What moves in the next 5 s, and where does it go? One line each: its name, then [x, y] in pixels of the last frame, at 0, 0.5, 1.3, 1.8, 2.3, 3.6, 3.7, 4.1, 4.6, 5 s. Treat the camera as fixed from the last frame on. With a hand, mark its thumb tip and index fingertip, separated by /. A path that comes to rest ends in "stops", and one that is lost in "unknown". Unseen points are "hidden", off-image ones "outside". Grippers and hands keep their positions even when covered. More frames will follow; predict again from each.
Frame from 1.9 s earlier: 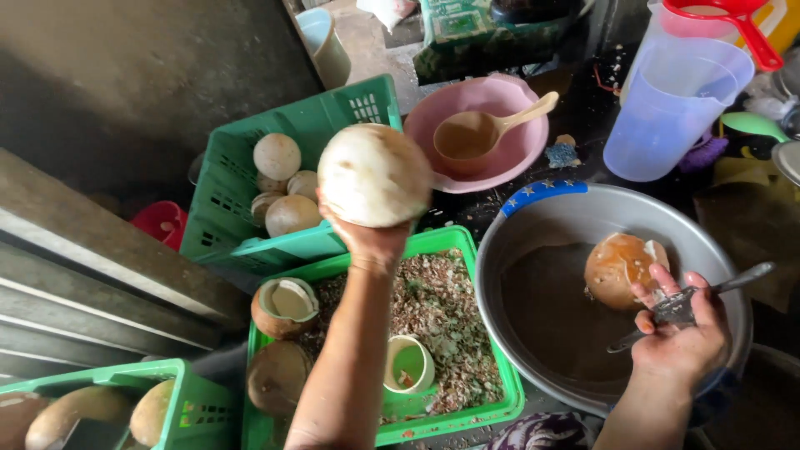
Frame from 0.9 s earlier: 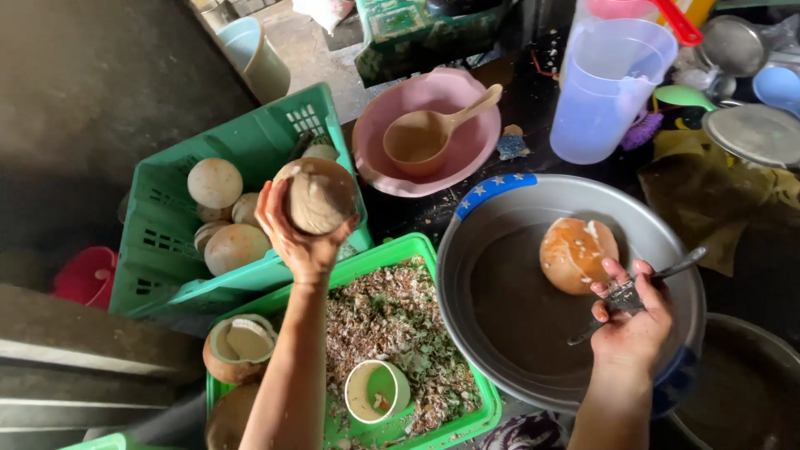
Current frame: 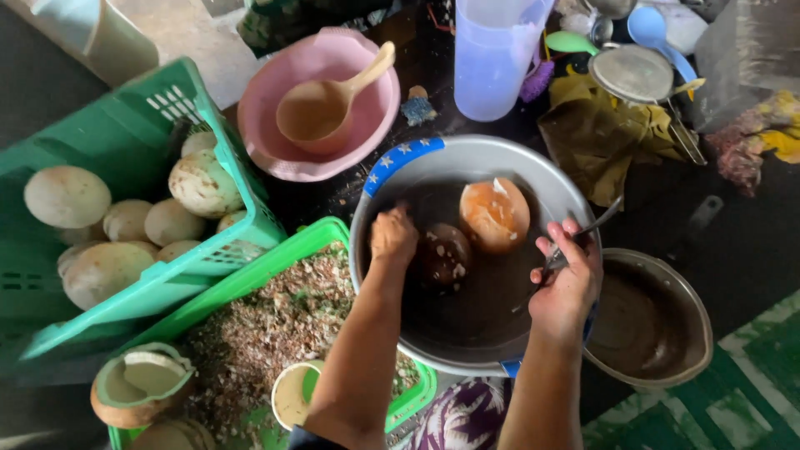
orange-brown opened coconut: [495, 215] [474, 203] [456, 221] [451, 266] [294, 402] hidden hidden hidden [310, 408] [310, 408]
metal peeler: [565, 255] [559, 258] [535, 250] [491, 247] [336, 345] hidden hidden hidden [415, 374] [415, 374]
long knife: [178, 138] [178, 138] [178, 138] [178, 138] [178, 138] [201, 120] [199, 118] [169, 138] [49, 355] [68, 438]
left hand: [410, 217]/[408, 210] [491, 212]/[462, 174] [451, 208]/[430, 190] [387, 243]/[444, 268] [330, 418]/[270, 403] [205, 133]/[192, 123] [215, 132]/[192, 117] [180, 138]/[163, 140] [57, 380]/outside outside
right hand: [561, 234]/[567, 228] [563, 236]/[565, 232] [536, 229]/[535, 224] [492, 229]/[477, 233] [350, 336]/[353, 329] [423, 313]/[404, 302] unknown

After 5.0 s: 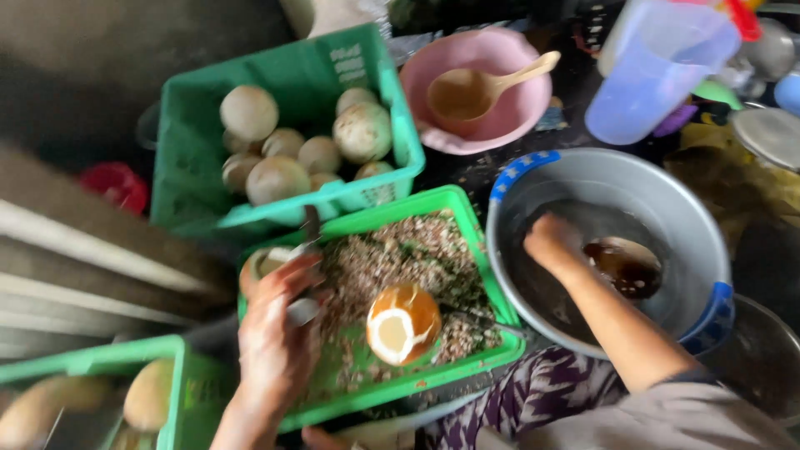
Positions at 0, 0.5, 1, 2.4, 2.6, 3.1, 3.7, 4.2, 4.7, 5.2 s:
orange-brown opened coconut: [402, 324] [402, 305] [390, 308] [393, 306] [403, 317] [410, 321] [405, 319] [403, 314] [400, 316] [407, 326]
long knife: [309, 256] [427, 255] [421, 271] [422, 310] [436, 320] [423, 323] [420, 326] [445, 309] [434, 319] [431, 313]
left hand: [322, 295]/[316, 276] [431, 339]/[420, 301] [422, 348]/[356, 295] [422, 345]/[351, 306] [411, 359]/[367, 310] [426, 367]/[393, 315] [422, 372]/[378, 295] [419, 360]/[378, 293] [425, 371]/[377, 296] [430, 383]/[384, 301]
right hand: [534, 230]/[536, 237] [435, 272]/[435, 269] [428, 321]/[434, 302] [444, 346]/[447, 335] [450, 337]/[444, 350] [439, 354]/[445, 345] [436, 365]/[441, 354] [449, 333]/[453, 338] [448, 334]/[444, 349] [447, 340]/[441, 347]

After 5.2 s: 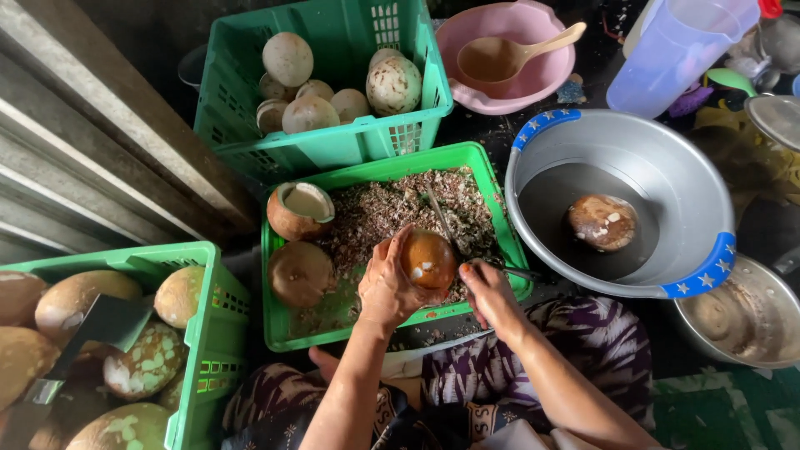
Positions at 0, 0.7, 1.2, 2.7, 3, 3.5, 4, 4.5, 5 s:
orange-brown opened coconut: [424, 261] [421, 259] [421, 260] [420, 256] [420, 253] [419, 251] [418, 252] [417, 253] [403, 260]
long knife: [451, 241] [427, 264] [458, 266] [443, 247] [428, 250] [452, 251] [435, 247] [431, 244] [526, 194]
left hand: [447, 299]/[408, 224] [444, 298]/[397, 234] [444, 283]/[402, 229] [437, 289]/[412, 227] [437, 288]/[406, 230] [439, 285]/[404, 226] [448, 288]/[401, 220] [441, 289]/[406, 225] [427, 291]/[396, 228]
right hand: [464, 268]/[456, 279] [451, 297]/[458, 289] [466, 271]/[463, 290] [454, 288]/[457, 289] [443, 286]/[448, 285] [455, 273]/[454, 288] [446, 286]/[449, 292] [445, 287]/[452, 287] [532, 228]/[542, 233]

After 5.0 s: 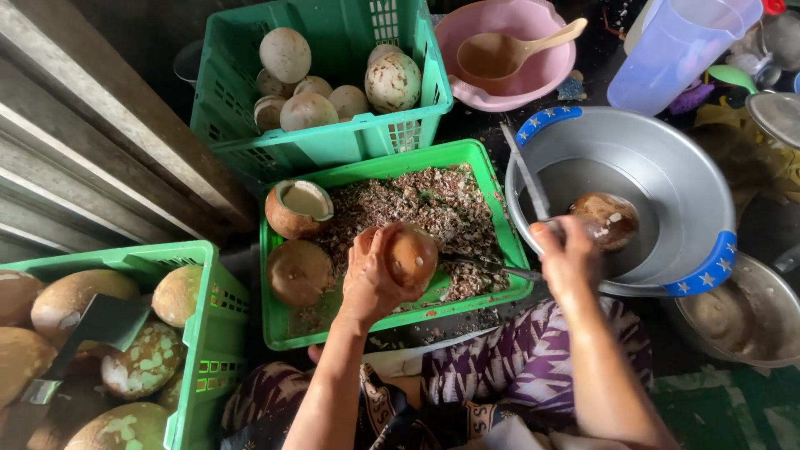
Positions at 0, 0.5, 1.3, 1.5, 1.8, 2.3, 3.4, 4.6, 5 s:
orange-brown opened coconut: [406, 257] [407, 260] [403, 255] [403, 254] [422, 256] [426, 252] [431, 260] [436, 249] [435, 252]
metal peeler: [494, 266] [494, 266] [494, 266] [494, 266] [485, 255] [468, 215] [465, 176] [483, 143] [487, 149]
long knife: [534, 194] [561, 195] [512, 197] stops
grey basin with blue star handles: [621, 201] [621, 201] [645, 189] stops
left hand: [430, 289]/[400, 225] [418, 306]/[391, 243] [418, 296]/[381, 226] [420, 292]/[381, 225] [441, 293]/[399, 230] [454, 281]/[415, 225] [452, 291]/[418, 230] [456, 283]/[421, 222] [456, 277]/[427, 219]
right hand: [535, 226]/[546, 231] [564, 231]/[579, 221] [515, 217]/[521, 209] [494, 239]/[490, 217] [479, 261]/[476, 250] [436, 233]/[430, 233] [426, 225]/[430, 225] [443, 219]/[437, 216] [441, 223]/[439, 218]

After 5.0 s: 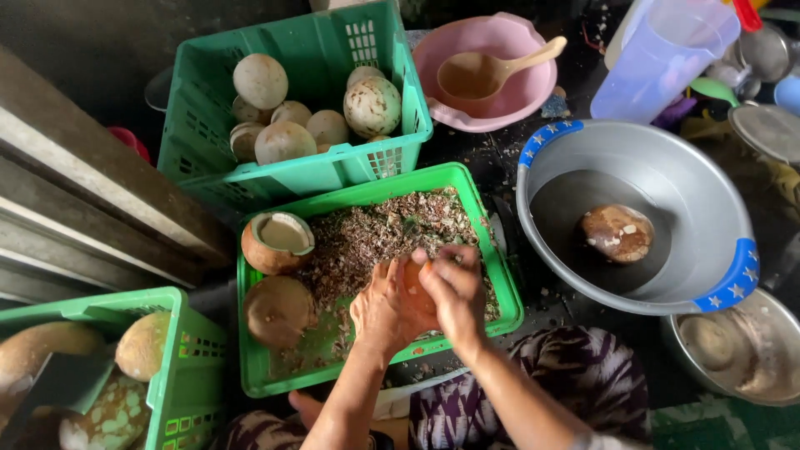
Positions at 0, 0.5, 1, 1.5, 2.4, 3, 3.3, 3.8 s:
metal peeler: [438, 256] [432, 263] [441, 249] [435, 247] [402, 297] [433, 243] [431, 244] [436, 249]
left hand: [440, 320]/[408, 258] [429, 308]/[410, 262] [440, 313]/[416, 255] [445, 323]/[408, 255] [427, 305]/[414, 249] [444, 322]/[409, 255] [446, 324]/[412, 255] [433, 322]/[419, 249]
right hand: [422, 262]/[421, 255] [417, 278]/[419, 282] [428, 244]/[423, 250] [427, 260]/[423, 263] [410, 294]/[416, 287] [429, 254]/[422, 257] [423, 259]/[419, 261] [435, 258]/[425, 260]

